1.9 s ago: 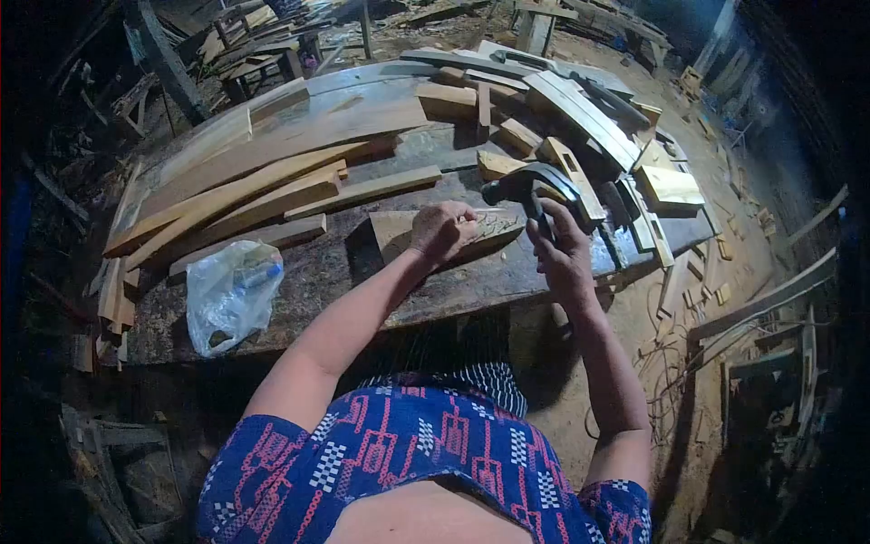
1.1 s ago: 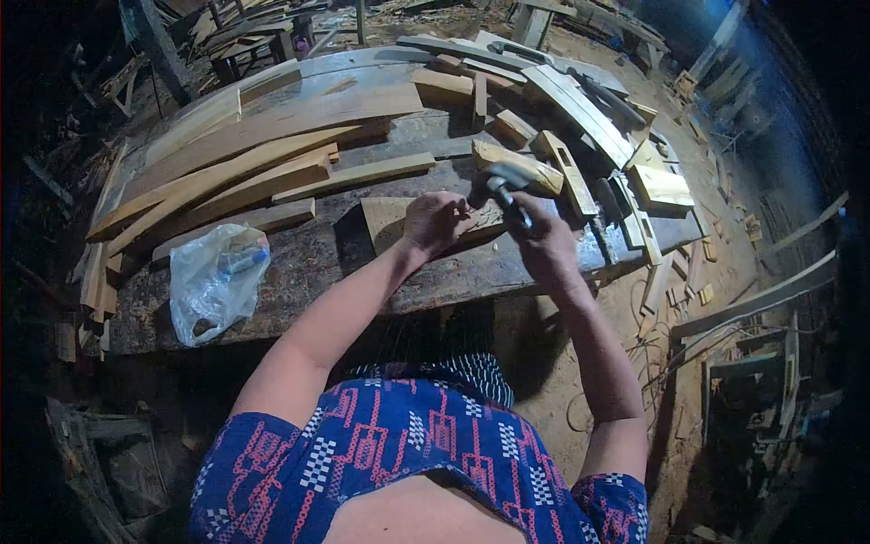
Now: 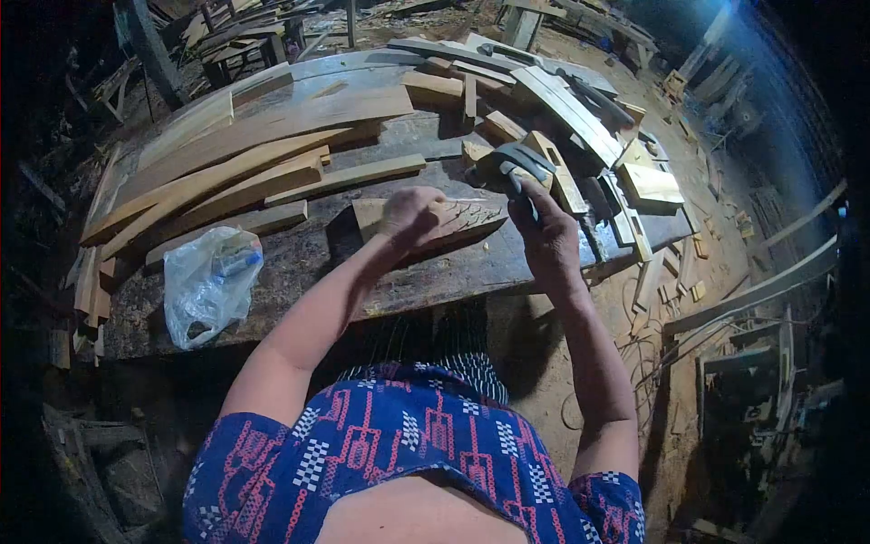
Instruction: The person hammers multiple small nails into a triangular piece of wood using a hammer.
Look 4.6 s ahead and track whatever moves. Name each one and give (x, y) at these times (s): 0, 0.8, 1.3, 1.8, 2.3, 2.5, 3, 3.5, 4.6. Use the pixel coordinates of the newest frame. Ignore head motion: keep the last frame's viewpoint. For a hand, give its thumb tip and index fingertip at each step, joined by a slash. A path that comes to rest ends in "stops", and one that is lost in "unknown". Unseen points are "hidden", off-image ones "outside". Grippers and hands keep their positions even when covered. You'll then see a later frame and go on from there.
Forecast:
claw hammer with black handle: (522, 190) (506, 204) (501, 211) (518, 191) (511, 201) (513, 199) (475, 238) (479, 222) (553, 251)
left hand: (453, 216)/(444, 208) (425, 205)/(422, 205) (424, 208)/(422, 206) (428, 205)/(422, 207) (423, 188)/(421, 183) (423, 190)/(421, 187) (411, 174)/(410, 178) (382, 163)/(399, 173) (398, 200)/(460, 215)
right hand: (516, 208)/(516, 185) (503, 224)/(503, 196) (498, 223)/(499, 205) (511, 206)/(517, 183) (505, 221)/(511, 197) (508, 217)/(512, 194) (475, 247)/(477, 231) (477, 235)/(478, 222) (443, 251)/(447, 235)

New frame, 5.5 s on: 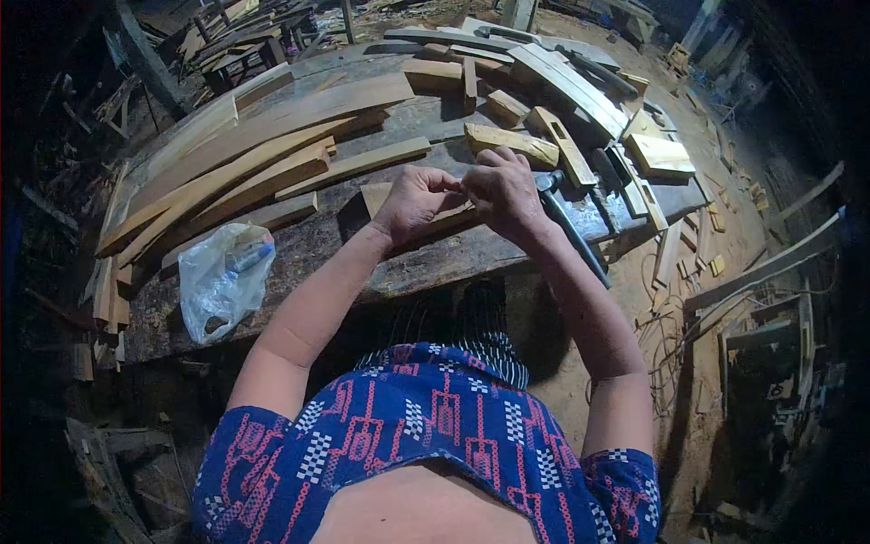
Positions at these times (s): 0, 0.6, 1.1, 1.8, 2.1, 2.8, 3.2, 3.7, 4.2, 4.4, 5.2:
claw hammer with black handle: (561, 219) (553, 216) (559, 221) (526, 191) (498, 203) (497, 189) (482, 197) (489, 204) (523, 182) (569, 186) (571, 219)
small nail: (461, 185) (458, 191) (459, 201) (450, 204) (451, 202) (450, 196) hidden hidden hidden hidden hidden
left hand: (460, 196)/(466, 195) (454, 199)/(454, 198) (454, 207)/(450, 202) (449, 210)/(443, 205) (452, 207)/(447, 206) (444, 208)/(443, 207) (422, 193)/(421, 189) (421, 191)/(421, 193) (424, 188)/(420, 187) (415, 168)/(416, 166) (413, 174)/(464, 183)
right hand: (473, 194)/(472, 188) (546, 230)/(555, 202) (551, 232)/(563, 209) (531, 212)/(525, 194) (501, 215)/(495, 183) (501, 199)/(500, 178) (482, 208)/(476, 180) (491, 214)/(483, 189) (532, 234)/(520, 175) (569, 201)/(568, 169) (491, 220)/(494, 200)

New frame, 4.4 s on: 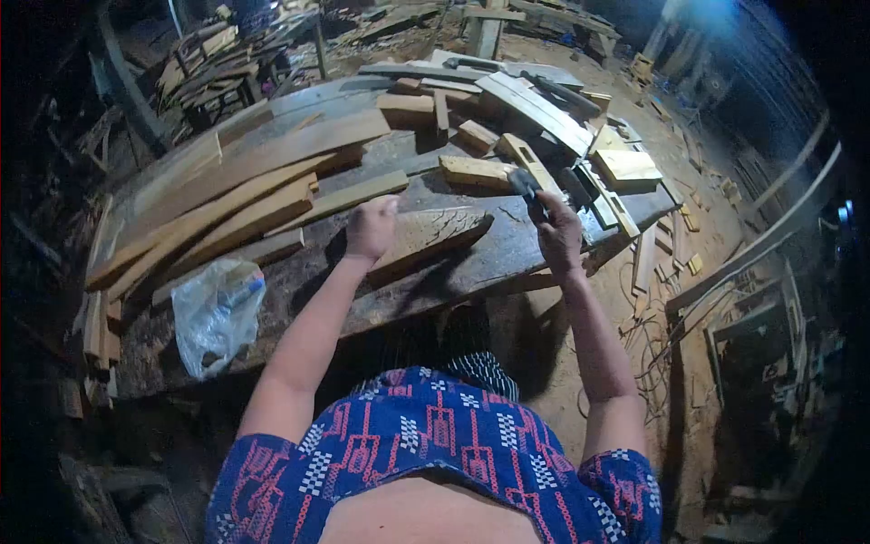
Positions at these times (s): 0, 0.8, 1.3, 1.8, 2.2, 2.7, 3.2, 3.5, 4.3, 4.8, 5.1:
claw hammer with black handle: (538, 207) (542, 237) (542, 237) (542, 237) (542, 237) (532, 237) (532, 233) (533, 226) (461, 211) (481, 175) (467, 178)
small nail: hidden hidden hidden (441, 248) (438, 249) (423, 214) (430, 217) (433, 220) (429, 223) hidden hidden
left hand: (394, 201)/(395, 199) (394, 207)/(441, 213) (399, 217)/(448, 224) (439, 263)/(446, 256) (432, 255)/(437, 255) (420, 218)/(417, 224) (430, 221)/(426, 221) (432, 226)/(428, 221) (429, 229)/(425, 224) (403, 219)/(397, 222) (402, 223)/(400, 227)
right hand: (540, 221)/(537, 191) (469, 245)/(469, 226) (437, 262)/(440, 250) (444, 254)/(455, 250) (444, 249)/(451, 246) (527, 244)/(539, 222) (528, 240)/(541, 223) (530, 233)/(541, 228) (469, 225)/(475, 216) (479, 193)/(484, 179) (471, 199)/(472, 184)

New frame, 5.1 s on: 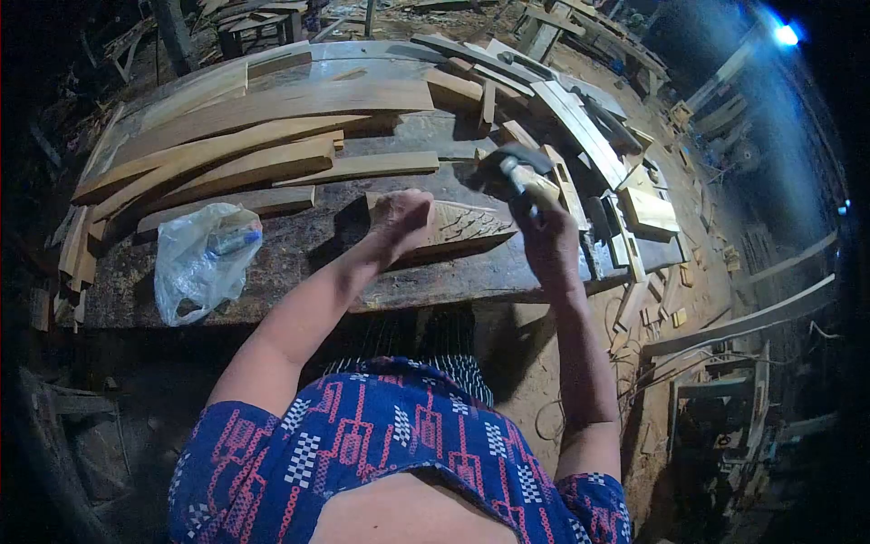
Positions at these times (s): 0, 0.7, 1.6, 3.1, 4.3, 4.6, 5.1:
claw hammer with black handle: (522, 188) (505, 219) (565, 223) (575, 267) (553, 253) (554, 253) (555, 246)
small nail: hidden hidden hidden (481, 217) (456, 204) stops
left hand: (428, 209)/(423, 211) (429, 208)/(424, 209) (438, 205)/(429, 208) (470, 225)/(474, 222) (454, 205)/(450, 206) stops
right hand: (514, 208)/(517, 192) (504, 229)/(509, 213) (547, 224)/(549, 218) (489, 220)/(495, 216) (534, 259)/(549, 234) (537, 257)/(552, 234) (544, 245)/(556, 241)

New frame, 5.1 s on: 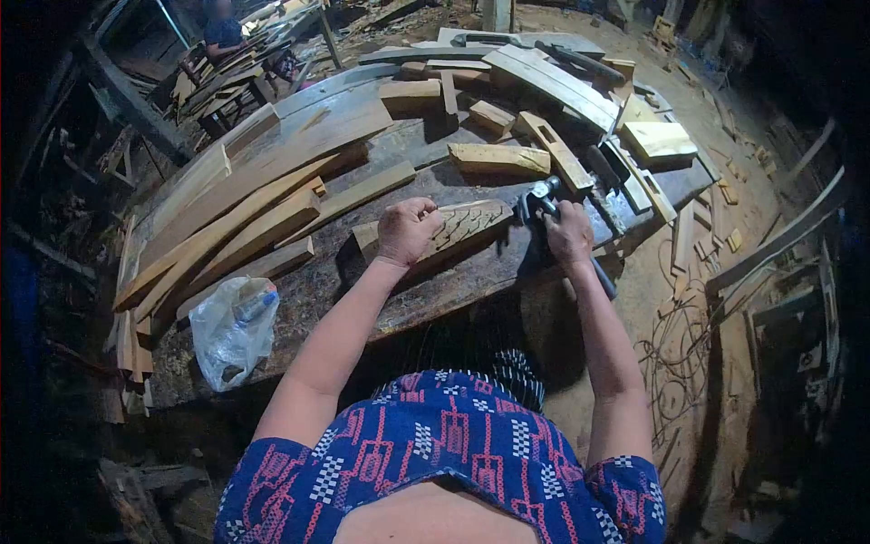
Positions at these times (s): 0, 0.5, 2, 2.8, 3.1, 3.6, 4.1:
claw hammer with black handle: (553, 215) (489, 188) (455, 182) (478, 166) (476, 177) (464, 176) (462, 199)
left hand: (438, 215)/(433, 211) (438, 219)/(433, 217) (439, 216)/(435, 210) (435, 219)/(427, 215) (416, 222)/(415, 223) (420, 216)/(413, 223) (422, 216)/(417, 224)
right hand: (548, 217)/(559, 208) (485, 191)/(493, 195) (456, 193)/(467, 186) (470, 181)/(481, 176) (468, 191)/(477, 176) (458, 188)/(457, 172) (462, 210)/(474, 198)

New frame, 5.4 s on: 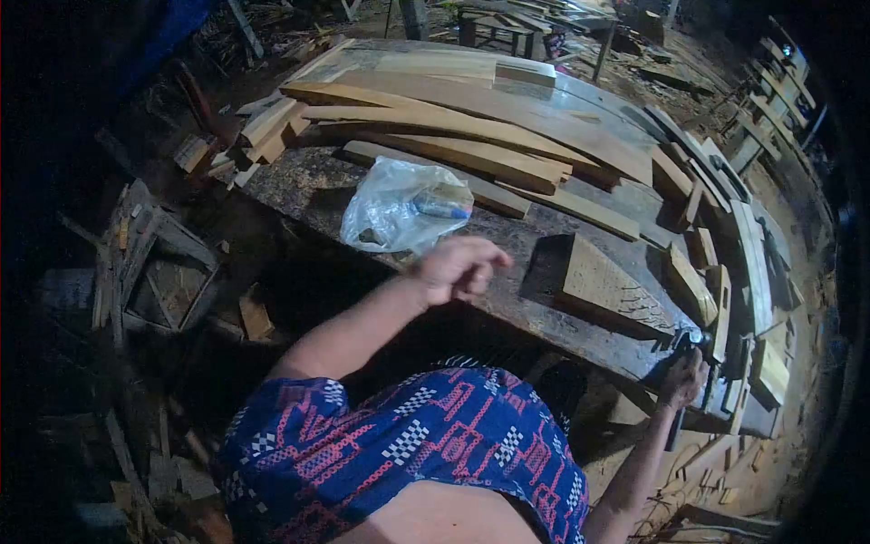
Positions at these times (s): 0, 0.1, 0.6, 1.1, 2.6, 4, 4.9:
translucent plastic bag: (404, 207) (404, 207) (415, 205) (444, 202) (443, 201) (461, 209) (451, 206)
left hand: (493, 247)/(505, 263) (424, 214)/(433, 220) (378, 203)/(368, 211) (455, 169)/(462, 167) (435, 203)/(437, 206) (443, 212)/(459, 192) (450, 207)/(448, 192)
right hand: (686, 358)/(696, 349) (687, 357)/(696, 347) (687, 358)/(697, 347) (626, 317)/(644, 284) (452, 283)/(472, 231) (486, 284)/(506, 244) (479, 286)/(499, 244)

